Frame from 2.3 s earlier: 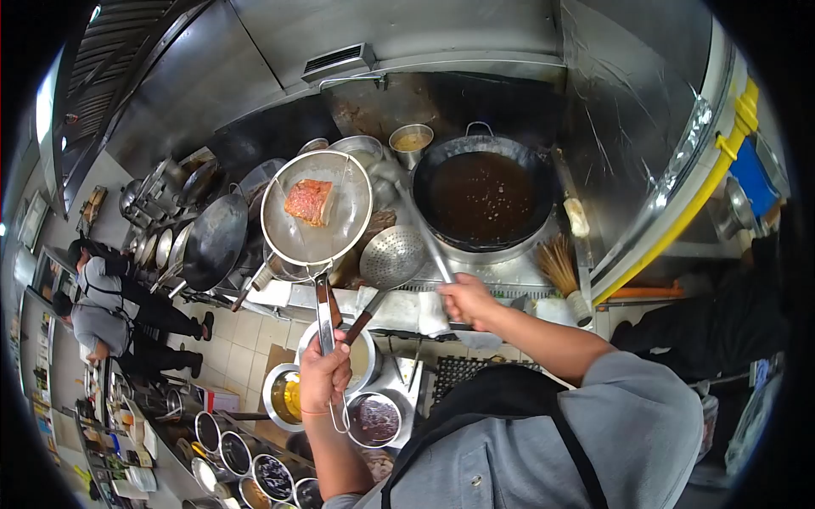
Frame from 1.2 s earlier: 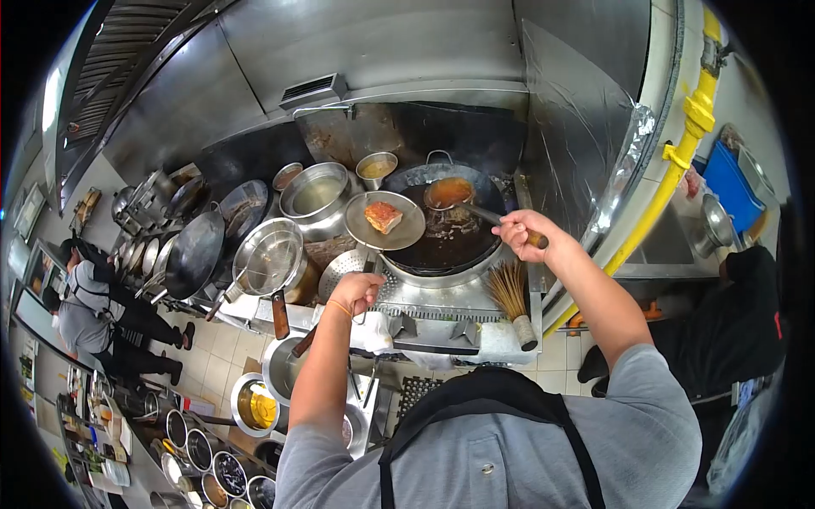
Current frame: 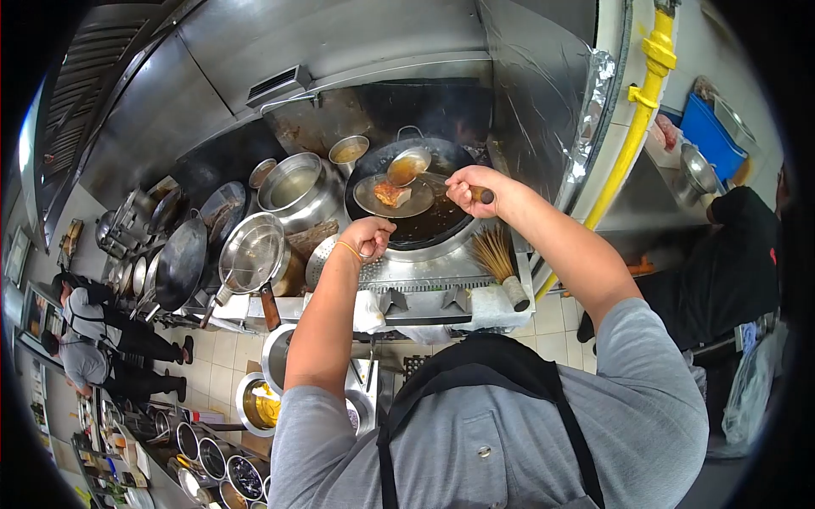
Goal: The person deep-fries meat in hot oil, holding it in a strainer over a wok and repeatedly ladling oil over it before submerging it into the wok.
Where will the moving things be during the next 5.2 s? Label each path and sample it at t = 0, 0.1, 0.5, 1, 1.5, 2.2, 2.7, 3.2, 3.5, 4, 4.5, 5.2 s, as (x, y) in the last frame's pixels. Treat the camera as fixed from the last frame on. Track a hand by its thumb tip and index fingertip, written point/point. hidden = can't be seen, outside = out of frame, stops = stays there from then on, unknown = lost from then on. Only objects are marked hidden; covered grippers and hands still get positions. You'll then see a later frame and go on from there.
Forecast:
long steel ladle with wooden grip: (409, 165) (410, 163) (414, 161) (407, 163) (453, 157) (429, 165) (412, 157) (415, 162) (413, 161) (416, 163) (436, 148) (433, 167)
left hand: (393, 223)/(382, 226) (395, 222)/(384, 225) (398, 224)/(389, 229) (390, 233)/(383, 236) (374, 245)/(371, 248) (385, 240)/(379, 240) (388, 234)/(377, 234) (388, 236)/(382, 235) (391, 234)/(381, 234) (390, 233)/(381, 233) (378, 242)/(371, 242) (380, 245)/(373, 247)
right hand: (448, 179)/(459, 180) (450, 181)/(460, 183) (452, 195)/(462, 195) (458, 220)/(468, 224) (487, 218)/(490, 219) (470, 189)/(482, 191) (447, 182)/(456, 183) (445, 190)/(455, 191) (443, 194)/(452, 195) (446, 205)/(455, 207) (469, 208)/(474, 213) (473, 187)/(484, 189)

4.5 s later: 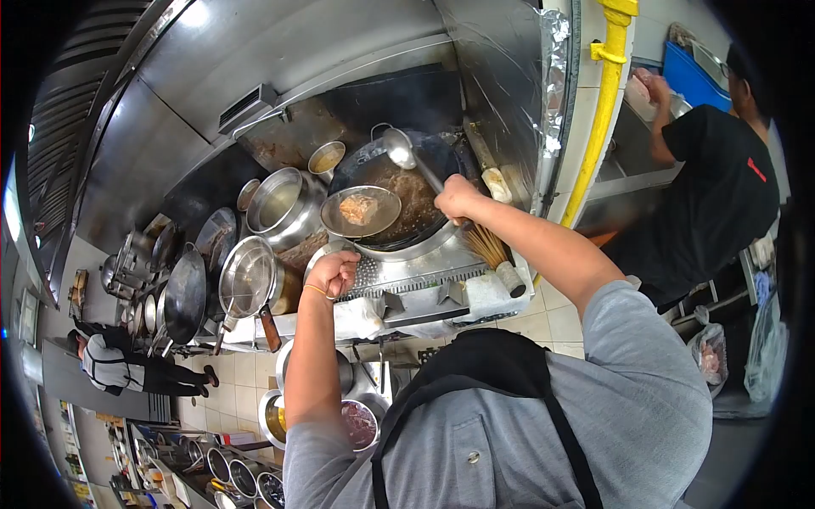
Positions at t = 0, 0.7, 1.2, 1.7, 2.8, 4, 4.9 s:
long steel ladle with wooden grip: (399, 148) (396, 169) (375, 158) (375, 162) (390, 174) (386, 147) (380, 141)
flat mesh skimmer with steel handle: (360, 211) (357, 210) (366, 206) (371, 201) (398, 212) (382, 197) (366, 206)
chunk of pork belly: (358, 209) (355, 207) (365, 203) (370, 198) (398, 207) (379, 194) (369, 194)
wire strainer with wooden handle: (247, 276) (247, 276) (247, 276) (247, 276) (247, 276) (247, 276) (265, 192)
left hand: (356, 253)/(348, 255) (359, 255)/(352, 258) (368, 248)/(360, 249) (368, 235)/(363, 237) (374, 236)/(371, 238) (372, 226)/(381, 239) (277, 268)/(279, 263)
right hand: (442, 203)/(449, 207) (441, 181)/(453, 182) (408, 173)/(419, 171) (406, 183)/(414, 182) (450, 233)/(456, 236) (449, 208)/(454, 210) (427, 189)/(432, 195)

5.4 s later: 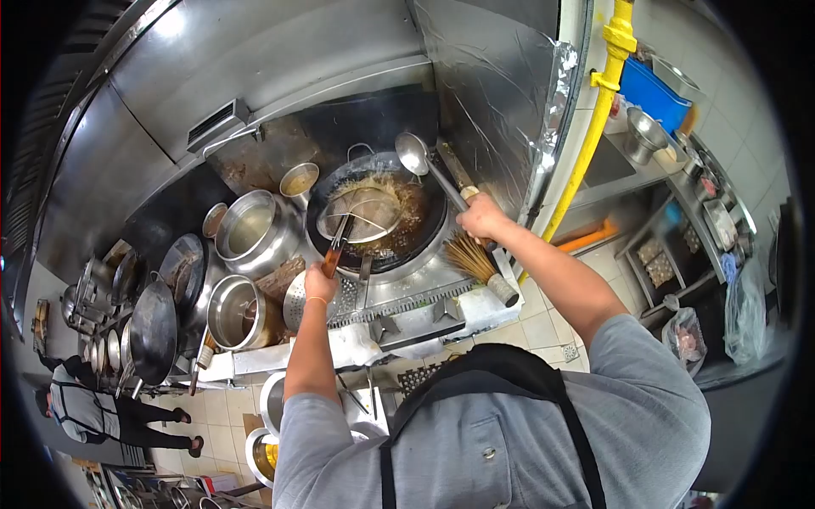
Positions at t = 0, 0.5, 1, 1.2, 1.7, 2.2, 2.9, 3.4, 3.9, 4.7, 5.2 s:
long steel ladle with wooden grip: (413, 153) (399, 164) (409, 160) (412, 177) (384, 150) (409, 182) (380, 145) (406, 186) (354, 155) (389, 163) (394, 182)
flat mesh skimmer with steel handle: (371, 223) (371, 223) (371, 223) (371, 223) (368, 229) (361, 234) (364, 227) (358, 226) stops
left hand: (335, 277)/(324, 263) (306, 323)/(285, 313) (350, 356)/(340, 346) (340, 303)/(338, 311) (371, 290)/(377, 295) (363, 297)/(368, 301) (371, 294)/(375, 299) stops
right hand: (462, 220)/(467, 219) (445, 210)/(453, 217) (461, 211)/(463, 207) (449, 210)/(455, 214) (445, 201)/(451, 209) (444, 201)/(455, 201) (441, 189)/(445, 189) (455, 200)/(464, 203) (416, 178)/(425, 179) (443, 202)/(448, 196) (469, 194)/(465, 204)

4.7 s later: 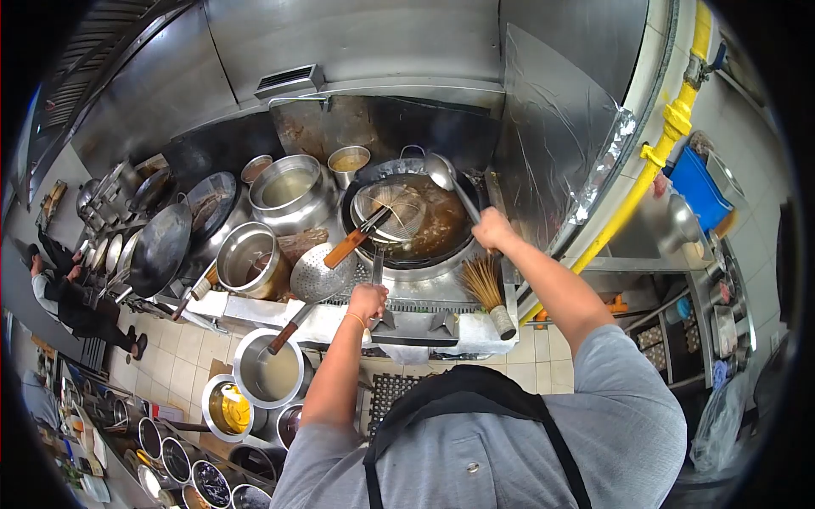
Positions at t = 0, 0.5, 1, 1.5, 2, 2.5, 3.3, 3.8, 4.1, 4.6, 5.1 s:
long steel ladle with wooden grip: (439, 171) (440, 187) (427, 142) (427, 141) (457, 200) (418, 175) (392, 153) (426, 206) (404, 197) (399, 157) (431, 209)
flat mesh skimmer with steel handle: (387, 216) (391, 215) (400, 219) (405, 216) (396, 210) (381, 213) (369, 216) (369, 215) (373, 217) (360, 219) (368, 215)
right hand: (477, 222)/(483, 218) (504, 220)/(496, 228) (462, 183)/(470, 188) (468, 207)/(472, 214) (495, 249)/(499, 256) (498, 217)/(492, 222) (466, 207)/(471, 211) (479, 257)/(479, 261) (475, 236)/(469, 243) (452, 220)/(457, 227) (474, 252)/(478, 257)

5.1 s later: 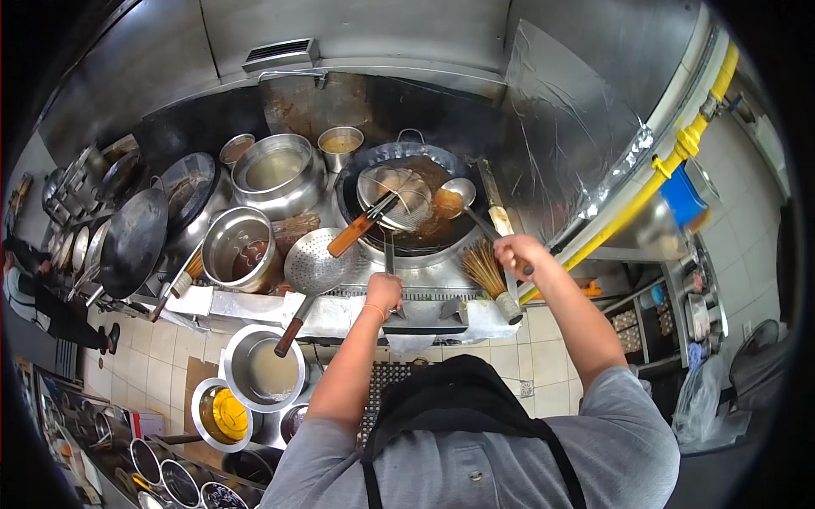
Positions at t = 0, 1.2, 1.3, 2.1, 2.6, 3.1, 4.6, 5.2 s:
long steel ladle with wooden grip: (455, 197) (463, 163) (464, 167) (453, 123) (455, 166) (434, 153) (463, 154) (418, 151)
flat mesh skimmer with steel handle: (392, 201) (422, 203) (422, 202) (413, 196) (419, 201) (415, 198) (416, 194) (408, 198)
right hand: (497, 242)/(502, 247) (489, 225)/(493, 230) (486, 224)/(489, 231) (499, 203)/(499, 204) (494, 234)/(495, 231) (492, 234)/(489, 232) (498, 224)/(498, 222) (480, 238)/(477, 229)

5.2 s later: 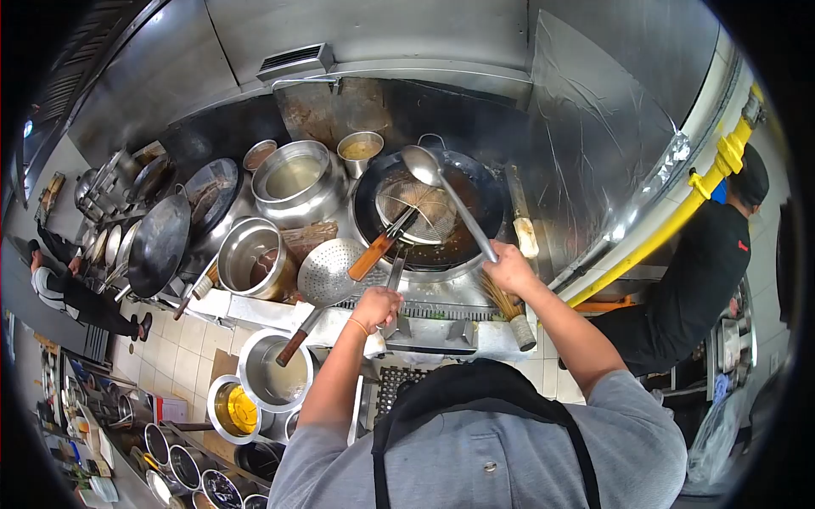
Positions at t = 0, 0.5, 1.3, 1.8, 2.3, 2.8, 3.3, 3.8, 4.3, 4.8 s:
long steel ladle with wooden grip: (422, 164) (444, 150) (444, 175) (444, 150) (431, 131) (457, 167) (450, 183) (418, 156) (401, 158) (445, 169)
flat mesh skimmer with steel handle: (413, 215) (414, 215) (411, 223) (406, 219) (402, 220) (398, 219) (395, 217) stops
left hand: (397, 295)/(402, 299) (389, 299)/(393, 305) (389, 300)/(392, 306) (393, 301)/(396, 306) (392, 301)/(397, 307) (393, 300)/(398, 307) (397, 302)/(400, 309) (397, 302)/(402, 312) (400, 304)/(403, 310) (402, 312)/(404, 315)
right hand: (488, 261)/(487, 250) (493, 232)/(494, 227) (495, 221)/(492, 227) (517, 212)/(517, 218) (509, 211)/(513, 215) (508, 234)/(512, 233) (533, 234)/(521, 239) (514, 209)/(503, 213) (499, 209)/(491, 213) (505, 237)/(508, 239)

